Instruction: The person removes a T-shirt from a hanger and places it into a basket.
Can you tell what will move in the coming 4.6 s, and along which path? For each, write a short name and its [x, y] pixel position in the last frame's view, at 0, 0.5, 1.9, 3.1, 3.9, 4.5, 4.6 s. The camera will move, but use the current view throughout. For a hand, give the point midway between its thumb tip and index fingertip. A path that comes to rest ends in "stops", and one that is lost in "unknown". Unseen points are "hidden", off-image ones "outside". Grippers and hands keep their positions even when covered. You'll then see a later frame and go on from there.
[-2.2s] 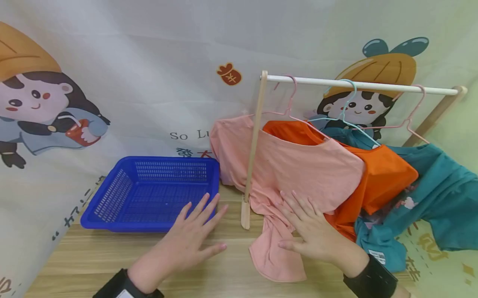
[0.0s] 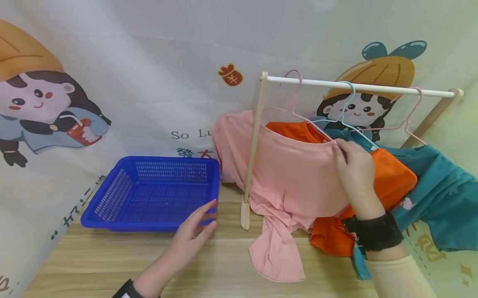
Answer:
pink T-shirt: [288, 178] [289, 180] [317, 217] [273, 245] [281, 244] [271, 250] [268, 252]
pink hanger: [293, 112] [309, 112] [352, 173] [228, 225] [203, 216] [208, 211] [212, 211]
left hand: [213, 206] [214, 208] [217, 212] [224, 220] [197, 209] [197, 209] [201, 210]
right hand: [321, 143] [333, 148] [394, 203] [284, 217] [321, 211] [310, 216] [309, 218]

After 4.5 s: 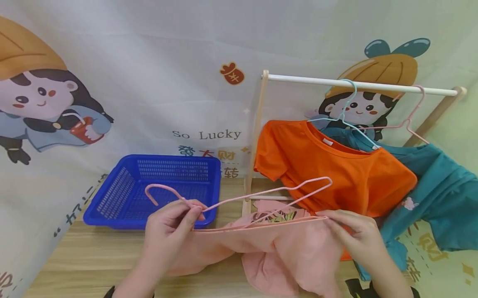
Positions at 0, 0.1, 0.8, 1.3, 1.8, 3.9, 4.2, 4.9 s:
pink T-shirt: [273, 248] [269, 250] [265, 255] [261, 255] stops
pink hanger: [209, 209] [213, 209] [233, 222] [245, 206] [261, 198] hidden hidden [306, 102]
left hand: [199, 207] [202, 208] [225, 218] [200, 225] [191, 228] [239, 253] stops
right hand: [311, 214] [310, 216] [296, 217] [310, 209] [325, 206] unknown

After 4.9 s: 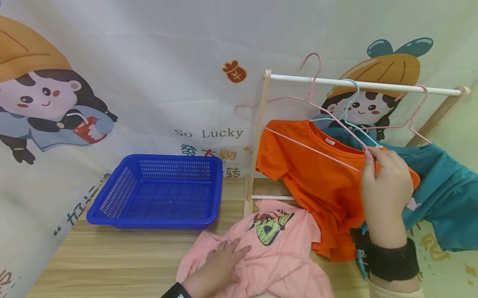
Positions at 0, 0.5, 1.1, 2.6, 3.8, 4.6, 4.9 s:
pink T-shirt: [263, 257] [263, 257] [263, 257] [232, 228] [134, 141] [173, 193] [178, 194]
pink hanger: [308, 102] [292, 119] [289, 117] stops
left hand: [240, 255] [240, 255] [240, 250] [204, 191] [62, 100] [154, 153] [174, 169]
right hand: [353, 149] [331, 159] [327, 165] [362, 182] [366, 172] [367, 173] [373, 167]

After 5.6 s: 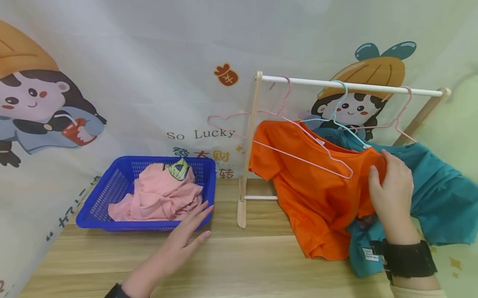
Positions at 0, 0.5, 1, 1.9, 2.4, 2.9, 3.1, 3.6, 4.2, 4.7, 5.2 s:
orange T-shirt: [323, 182] [321, 181] [327, 172] [335, 207] [340, 225] [344, 229] [333, 228] [281, 242] [247, 249] [240, 249] [232, 248]
light blue hanger: [334, 120] [331, 122] [357, 113] [370, 160] [367, 182] [358, 198] [348, 204] [266, 217] [219, 217] [210, 211] [202, 209]
left hand: [208, 214] [208, 220] [211, 222] [211, 223] [209, 223] [210, 222] [210, 220] [222, 216] [217, 214] [207, 206] [198, 204]
right hand: [363, 156] [355, 159] [376, 158] [395, 204] [402, 223] [401, 227] [386, 225] [319, 217] [276, 213] [283, 210] [295, 211]

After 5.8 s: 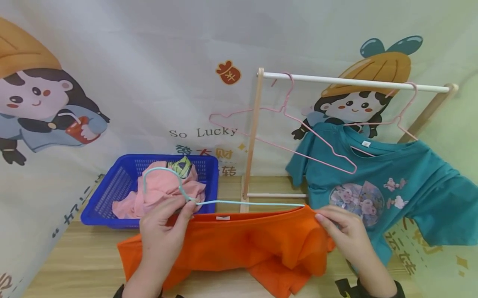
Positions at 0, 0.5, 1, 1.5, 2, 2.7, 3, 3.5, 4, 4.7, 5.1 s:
orange T-shirt: [235, 244] [243, 256] [245, 263] [245, 260] [246, 262] [241, 257] [242, 255] [250, 257] [254, 259] stops
light blue hanger: [202, 203] [214, 206] [222, 212] [237, 198] [251, 196] [282, 187] [304, 173] [336, 155] [399, 127] [395, 122] [355, 109]
left hand: [193, 198] [204, 203] [215, 207] [209, 210] [196, 221] [183, 213] [176, 207] [210, 213] [219, 218] [221, 230] [227, 237]
right hand: [304, 212] [293, 209] [287, 206] [294, 207] [307, 207] [332, 205] [350, 203] [371, 200] [419, 194] [427, 181] [390, 160]

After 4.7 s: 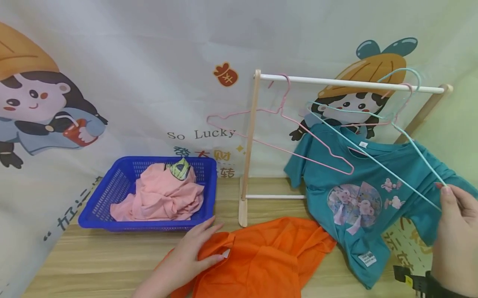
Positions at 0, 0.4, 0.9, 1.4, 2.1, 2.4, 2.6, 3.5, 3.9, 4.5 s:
orange T-shirt: [252, 261] [252, 261] [252, 261] [252, 261] [253, 261] [253, 262] [253, 261] [253, 253] [211, 206] [166, 134]
light blue hanger: [391, 123] [351, 110] [334, 121] stops
left hand: [220, 232] [225, 238] [228, 241] [231, 250] [236, 268] [234, 266] [233, 262] [216, 226] [184, 176] [129, 111]
right hand: [424, 181] [387, 160] [369, 161] [376, 164] [386, 170] [400, 166] [413, 161] [417, 163] stops

